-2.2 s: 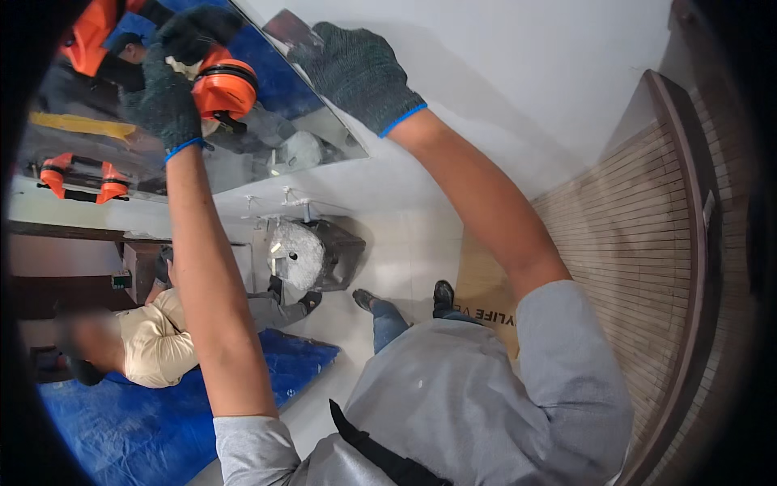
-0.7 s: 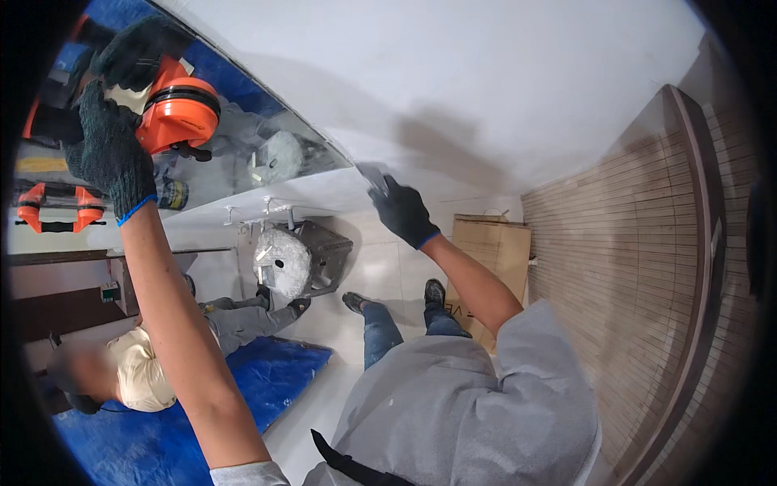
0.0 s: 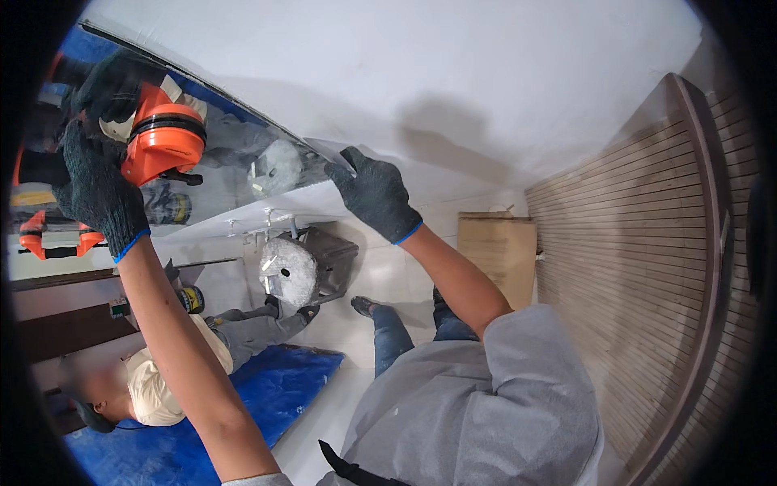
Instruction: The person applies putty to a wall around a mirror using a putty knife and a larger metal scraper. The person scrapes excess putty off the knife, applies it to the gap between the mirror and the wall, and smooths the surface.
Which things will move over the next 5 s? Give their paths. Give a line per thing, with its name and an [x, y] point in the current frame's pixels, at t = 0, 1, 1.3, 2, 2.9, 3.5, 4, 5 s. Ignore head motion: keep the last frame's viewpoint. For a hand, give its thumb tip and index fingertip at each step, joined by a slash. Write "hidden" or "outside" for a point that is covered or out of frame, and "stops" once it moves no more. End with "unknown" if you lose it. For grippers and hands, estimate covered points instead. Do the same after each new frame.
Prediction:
putty knife with yellow-black handle: [336, 159] [375, 168] [450, 137] [491, 118] [340, 76] [300, 83] [319, 93] [378, 158]
left hand: [93, 134]/[79, 123] [81, 141]/[79, 141] [76, 140]/[77, 145] [76, 138]/[74, 151] [89, 120]/[95, 130] [92, 118]/[96, 125] [96, 128]/[100, 131] [95, 150]/[88, 153]
right hand: [336, 174]/[338, 167] [374, 182]/[384, 178] [439, 139]/[442, 129] [464, 117]/[469, 112] [354, 101]/[342, 90] [300, 104]/[309, 83] [312, 110]/[337, 93] [390, 187]/[365, 179]

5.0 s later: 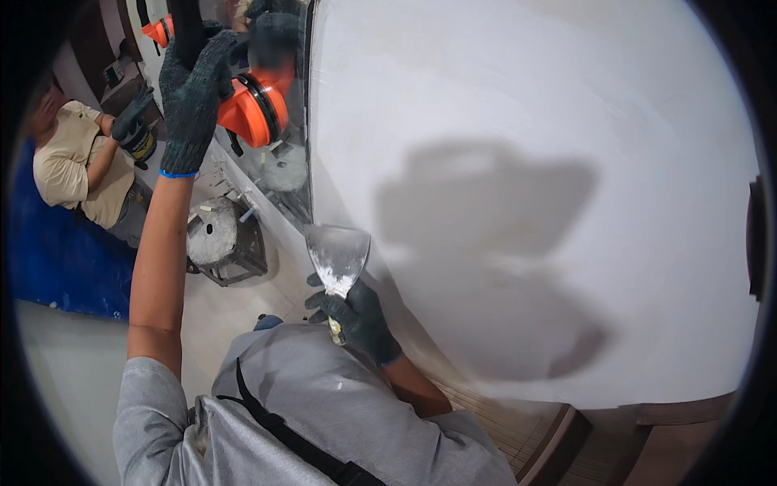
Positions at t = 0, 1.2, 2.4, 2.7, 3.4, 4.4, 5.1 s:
putty knife with yellow-black handle: [338, 277] [347, 231] [351, 203] [349, 211] [371, 217] [375, 221] [377, 221]
left hand: [224, 44]/[221, 31] [219, 40]/[216, 31] [220, 41]/[216, 36] [226, 40]/[222, 36] [248, 48]/[235, 42] [249, 50]/[234, 51] [248, 49]/[236, 45]
right hand: [324, 300]/[317, 278] [345, 267]/[361, 247] [357, 254]/[367, 232] [351, 257]/[364, 238] [372, 254]/[377, 245] [366, 259]/[381, 251] [366, 259]/[380, 252]

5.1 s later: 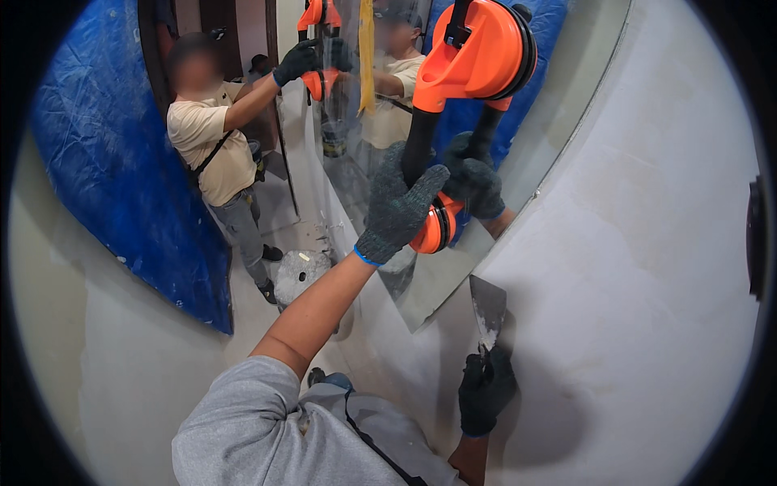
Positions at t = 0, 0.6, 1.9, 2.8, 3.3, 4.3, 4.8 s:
left hand: [442, 171]/[427, 159] [439, 174]/[425, 163] [450, 174]/[435, 161] [460, 194]/[447, 167] [458, 198]/[455, 166] [457, 187]/[461, 150] [463, 189]/[456, 144]

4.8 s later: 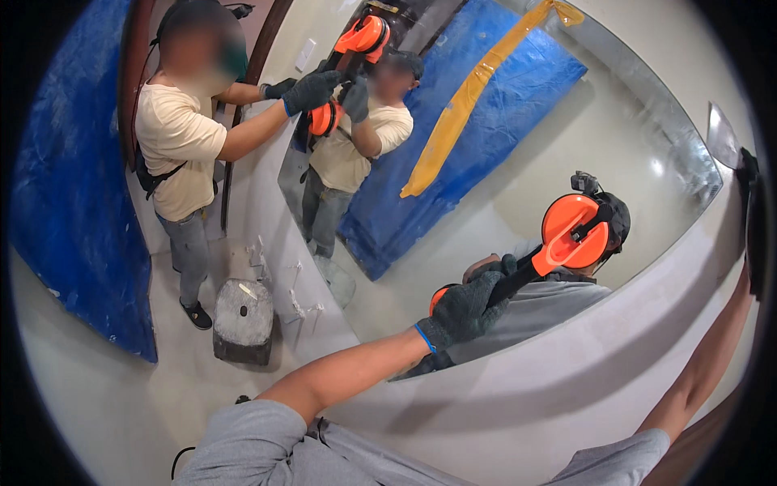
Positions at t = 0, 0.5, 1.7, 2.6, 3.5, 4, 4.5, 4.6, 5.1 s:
putty knife with yellow-black handle: [729, 184] [732, 259] outside hidden hidden hidden hidden hidden hidden
left hand: [500, 297]/[506, 264] [499, 297]/[506, 265] [491, 307]/[487, 284] [505, 329]/[513, 300] [515, 325]/[520, 305] [526, 335]/[530, 312] [524, 333]/[528, 314] [522, 327]/[527, 313] [509, 326]/[518, 311]

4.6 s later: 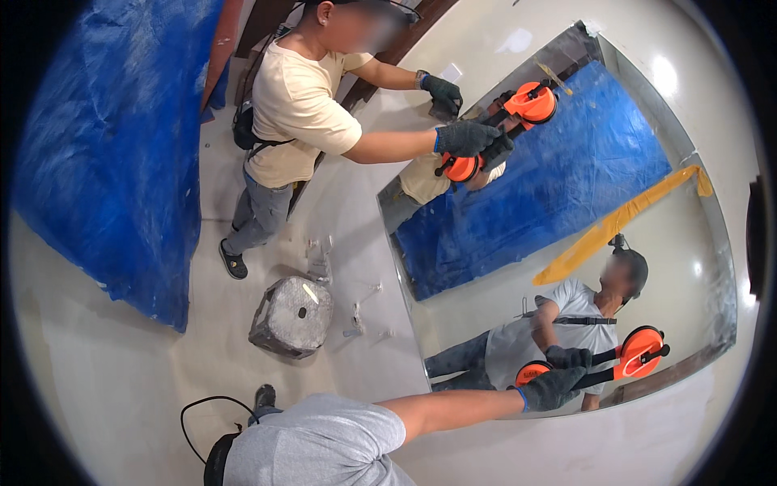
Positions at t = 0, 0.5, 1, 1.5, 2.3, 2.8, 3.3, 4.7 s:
wide metal scraper with cream grip: hidden hidden hidden hidden [576, 413] [565, 404] [580, 410] [593, 408]
left hand: [573, 384]/[582, 373] [571, 382]/[581, 372] [575, 360]/[591, 349] [569, 358]/[580, 346] [567, 347]/[569, 332] [565, 344]/[566, 333] [561, 342]/[564, 324] [567, 348]/[568, 333]
right hand: [558, 290]/[570, 265] outside unknown

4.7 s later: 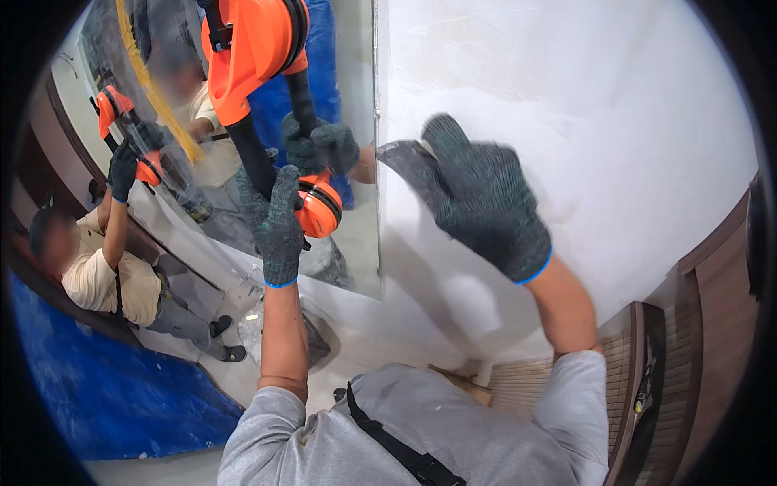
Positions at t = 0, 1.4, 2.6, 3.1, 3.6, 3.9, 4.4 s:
wide metal scraper with cream grip: [415, 170] [410, 171] [400, 177] [391, 147] [379, 140] [388, 166] [393, 179]
right hand: [428, 170]/[417, 145] [414, 162]/[410, 145] [406, 173]/[408, 164] [398, 160]/[401, 137] [386, 153]/[388, 131] [406, 180]/[399, 166] [400, 177]/[395, 161]

